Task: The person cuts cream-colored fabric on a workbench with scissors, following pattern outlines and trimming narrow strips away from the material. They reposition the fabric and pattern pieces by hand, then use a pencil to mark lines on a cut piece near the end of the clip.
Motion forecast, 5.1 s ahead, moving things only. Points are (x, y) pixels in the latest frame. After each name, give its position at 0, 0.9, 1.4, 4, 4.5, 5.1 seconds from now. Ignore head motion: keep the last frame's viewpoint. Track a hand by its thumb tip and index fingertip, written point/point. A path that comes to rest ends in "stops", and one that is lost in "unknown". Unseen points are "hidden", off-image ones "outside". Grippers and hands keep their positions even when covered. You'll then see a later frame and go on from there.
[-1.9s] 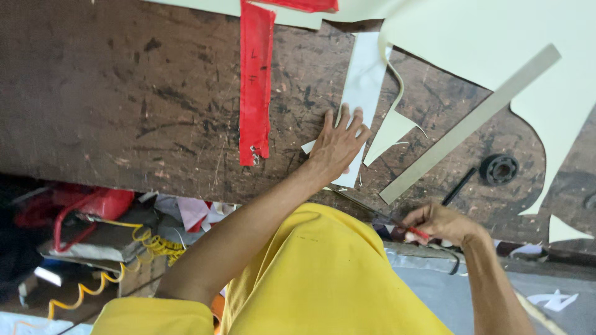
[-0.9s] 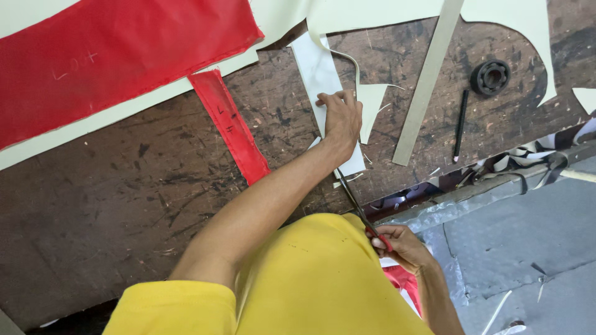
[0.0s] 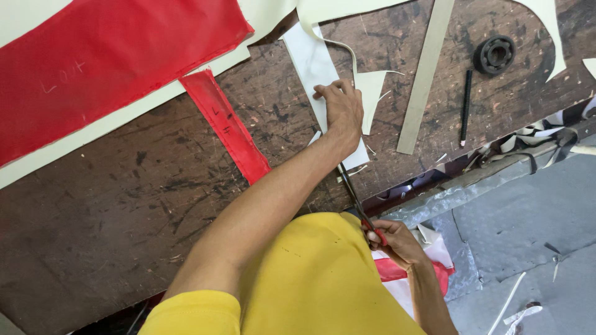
red-handled scissors: (360, 210) (360, 208) (359, 206) (365, 164) (362, 163) (358, 153)
right hand: (371, 234)/(365, 229) (369, 231)/(364, 226) (367, 224)/(363, 219) (386, 205)/(385, 206) (383, 202)/(382, 202) (377, 193)/(374, 192)

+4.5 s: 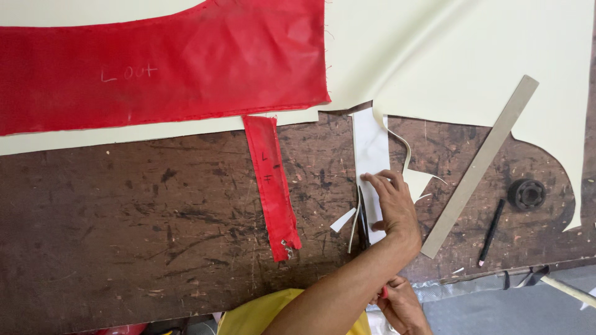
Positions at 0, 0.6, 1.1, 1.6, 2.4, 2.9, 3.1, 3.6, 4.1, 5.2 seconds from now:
red-handled scissors: (363, 234) (361, 223) (361, 218) (360, 219) (361, 210) (360, 209) (360, 209) (359, 207) (360, 201) (363, 191)
right hand: (375, 281)/(373, 281) (370, 269)/(367, 267) (370, 262)/(368, 260) (371, 261)/(368, 247) (372, 241)/(374, 229) (372, 239)/(372, 227) (371, 236)/(368, 228) (371, 233)/(371, 224) (369, 230)/(368, 222) (367, 229)/(364, 224)

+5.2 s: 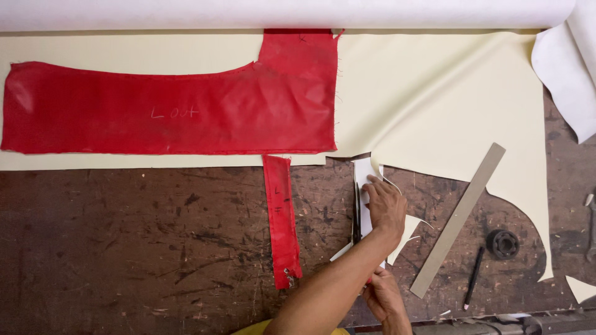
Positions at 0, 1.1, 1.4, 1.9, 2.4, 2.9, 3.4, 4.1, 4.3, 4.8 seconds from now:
red-handled scissors: (359, 233) (358, 222) (359, 218) (359, 216) (358, 212) (356, 209) (355, 211) (459, 300) (495, 272) (498, 260)
white-backed rectangular fabric strip: (365, 209) (365, 209) (365, 209) (365, 209) (365, 209) (365, 209) (365, 209) (365, 209) (365, 209) (357, 219)
left hand: (378, 204)/(380, 182) (379, 209)/(379, 190) (380, 212)/(380, 191) (381, 212)/(380, 190) (380, 212)/(378, 194) (379, 211)/(377, 196) (380, 211)/(378, 193) (348, 207)/(351, 194) (346, 243)/(345, 230) (345, 249)/(336, 239)
right hand: (361, 271)/(359, 266) (364, 257)/(362, 251) (365, 250)/(363, 244) (365, 241)/(362, 235) (364, 238)/(360, 236) (363, 238)/(359, 234) (361, 239)/(356, 236) (432, 318)/(436, 308) (439, 284)/(451, 281) (413, 268)/(419, 264)

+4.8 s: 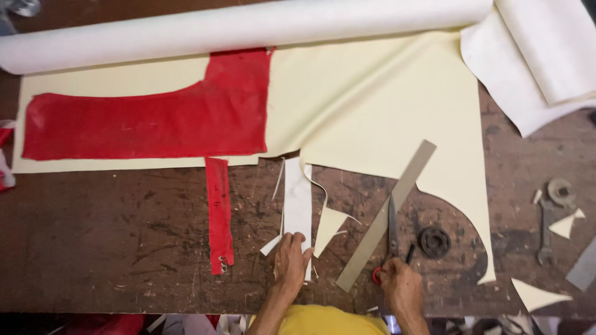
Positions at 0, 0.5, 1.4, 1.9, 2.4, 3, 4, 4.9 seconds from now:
black pencil: (410, 254) (410, 254) (410, 272) (373, 230) (299, 213) (319, 201) (307, 200) (301, 213)
white-backed rectangular fabric strip: (297, 216) (298, 215) (296, 212) (294, 208) (286, 202) (293, 208) (302, 216) (299, 219)
left hand: (312, 250)/(302, 239) (308, 244)/(301, 236) (299, 237)/(295, 234) (295, 236)/(290, 237) (280, 234)/(276, 236) (292, 235)/(285, 238) (314, 240)/(287, 225) (301, 264)/(292, 252)
right hand: (381, 272)/(388, 268) (406, 272)/(416, 261) (403, 276)/(414, 268) (359, 239)/(360, 238) (285, 219)/(285, 212) (299, 221)/(310, 205) (322, 201)/(325, 189) (309, 213)/(316, 191)

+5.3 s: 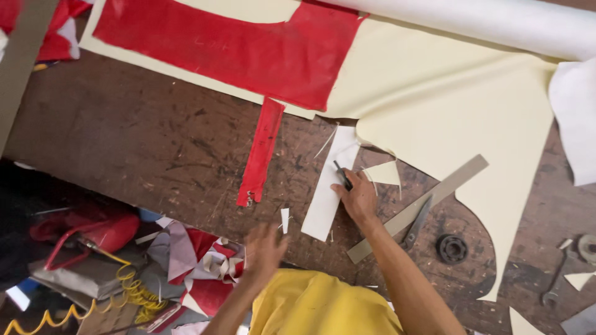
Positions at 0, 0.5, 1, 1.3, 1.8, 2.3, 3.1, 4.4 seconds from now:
black pencil: (343, 176) (344, 174) (335, 196) (336, 196) (339, 192) (344, 173) (343, 176) (349, 176)
white-backed rectangular fabric strip: (329, 184) (332, 183) (324, 203) (325, 202) (323, 204) (321, 205) (319, 206) (328, 198)
left hand: (287, 239)/(276, 228) (320, 220)/(311, 217) (306, 237)/(296, 235) (308, 234)/(296, 226) (304, 232)/(296, 221) (302, 234)/(295, 221) (302, 234)/(294, 220) (320, 206)/(315, 192)
right hand: (332, 187)/(346, 170) (333, 187)/(346, 169) (326, 207)/(337, 190) (325, 206)/(337, 190) (326, 203)/(340, 188) (331, 186)/(349, 162) stops

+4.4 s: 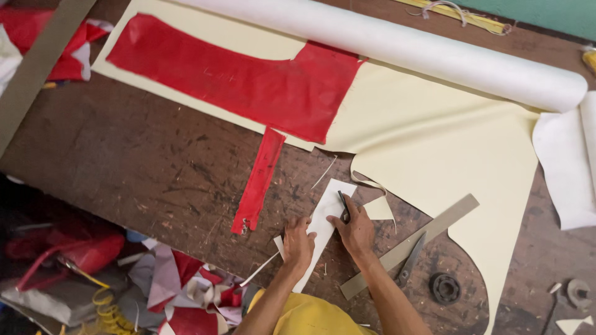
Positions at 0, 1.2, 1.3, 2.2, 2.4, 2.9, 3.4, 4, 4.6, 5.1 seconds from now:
black pencil: (344, 207) (354, 212) (354, 212) (355, 192) (352, 189) (350, 195) (353, 195) (353, 195) (410, 199) (461, 300)
white-backed rectangular fabric strip: (322, 228) (335, 227) (335, 227) (319, 256) (321, 257) (320, 264) (320, 265) (320, 264) (335, 228) (359, 227)
left hand: (314, 235)/(310, 221) (333, 242)/(325, 219) (333, 242)/(325, 219) (341, 248)/(329, 221) (342, 248)/(333, 220) (342, 255)/(333, 225) (344, 254)/(333, 224) (345, 255)/(335, 225) (324, 239)/(321, 228) (378, 278)/(375, 254)
right hand: (327, 218)/(346, 195) (339, 224)/(356, 200) (339, 224)/(356, 200) (337, 206)/(337, 199) (337, 209)/(336, 202) (338, 216)/(337, 211) (340, 218)/(339, 213) (340, 216)/(339, 212) (390, 201)/(390, 199) (436, 281)/(439, 279)

